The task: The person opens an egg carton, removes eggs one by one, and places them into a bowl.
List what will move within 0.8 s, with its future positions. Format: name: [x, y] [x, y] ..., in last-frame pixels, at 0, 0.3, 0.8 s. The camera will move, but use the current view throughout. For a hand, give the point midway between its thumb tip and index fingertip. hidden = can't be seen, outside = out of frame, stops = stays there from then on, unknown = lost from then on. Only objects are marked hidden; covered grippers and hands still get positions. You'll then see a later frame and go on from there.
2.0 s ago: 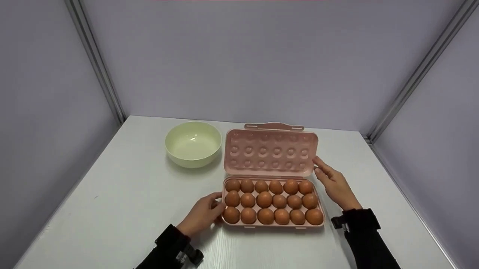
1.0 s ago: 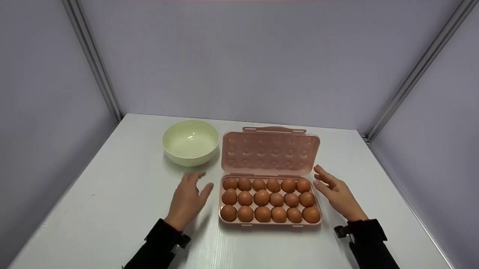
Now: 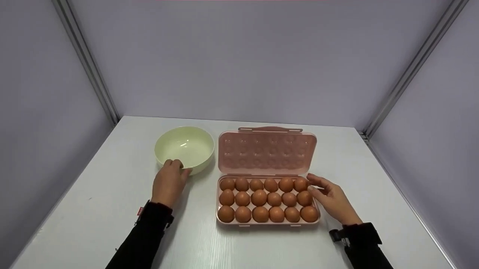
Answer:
pale green bowl: [185, 149] [180, 156] [179, 164]
left hand: [185, 170] [183, 180] [183, 191]

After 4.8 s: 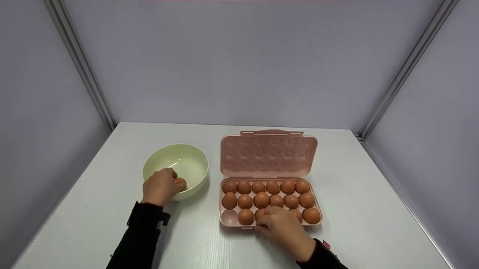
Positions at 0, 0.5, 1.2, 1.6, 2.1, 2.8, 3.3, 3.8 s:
left hand: [172, 186] [172, 185] [178, 175] [205, 176] [230, 222] [227, 229] [225, 230] [227, 226]
right hand: [255, 228] [255, 229] [255, 229] [255, 229] [256, 225] [231, 201] [226, 202] [225, 197]

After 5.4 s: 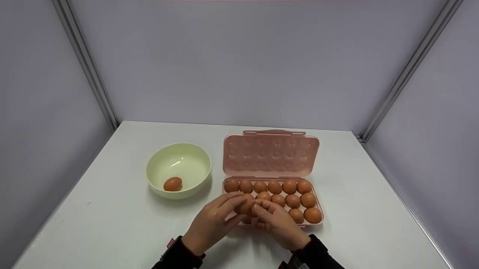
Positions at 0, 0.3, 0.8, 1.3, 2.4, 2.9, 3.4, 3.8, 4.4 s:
brown egg: [244, 205] [214, 180] [181, 181] [186, 185] [185, 182] [190, 179] [195, 175] stops
left hand: [244, 207] [213, 182] [179, 179] [183, 181] [180, 180] [187, 184] [190, 177] [220, 197] [236, 190]
right hand: [248, 205] [247, 210] [245, 214] stops

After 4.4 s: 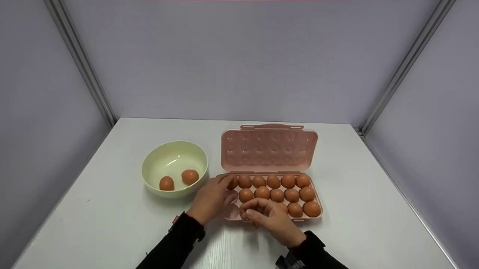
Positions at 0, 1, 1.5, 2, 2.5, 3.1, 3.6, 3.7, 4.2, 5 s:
brown egg: [231, 182] [231, 179] [198, 172] [168, 176] [172, 183] [179, 181] [188, 178] stops
brown egg: [245, 211] [245, 211] [245, 211] [245, 211] [245, 211] [245, 210] [245, 209] [246, 209] [248, 207] [251, 201]
left hand: [234, 185] [231, 182] [201, 172] [167, 178] [168, 186] [194, 168] [237, 197] [237, 200] [237, 198] [256, 205]
right hand: [244, 211] [245, 210] [250, 197] [242, 204] [243, 206] [244, 210] [243, 207] [243, 207] [245, 203] [256, 193]

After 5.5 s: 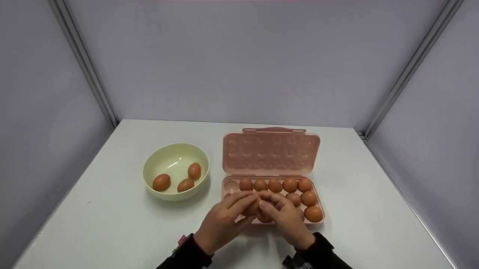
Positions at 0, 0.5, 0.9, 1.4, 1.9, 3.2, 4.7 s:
brown egg: [251, 205] [219, 179] [184, 177] [181, 183] [181, 183] [189, 182] [189, 182]
brown egg: [246, 199] [246, 199] [246, 199] [246, 199] [246, 199] [246, 198] [257, 200]
left hand: [255, 206] [221, 180] [185, 175] [182, 181] [183, 184] [198, 190] [224, 203]
right hand: [256, 198] [257, 200] [258, 201] [256, 203] [256, 205] [242, 205] [258, 198]

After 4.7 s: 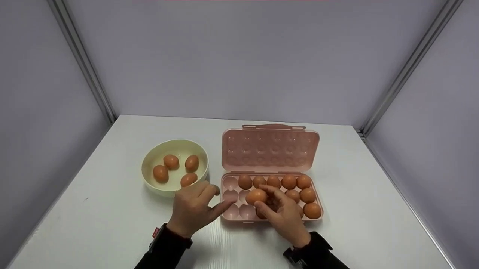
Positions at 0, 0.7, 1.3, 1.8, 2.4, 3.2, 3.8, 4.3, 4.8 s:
brown egg: [256, 197] [256, 203] [254, 206] [254, 206] [222, 180] [175, 170] [177, 177] [181, 180] [188, 181]
left hand: [223, 199] [257, 216] [255, 211] [255, 211] [223, 181] [175, 167] [178, 175] [184, 177] [184, 180]
right hand: [257, 195] [255, 201] [253, 205] [253, 205] [256, 204] stops

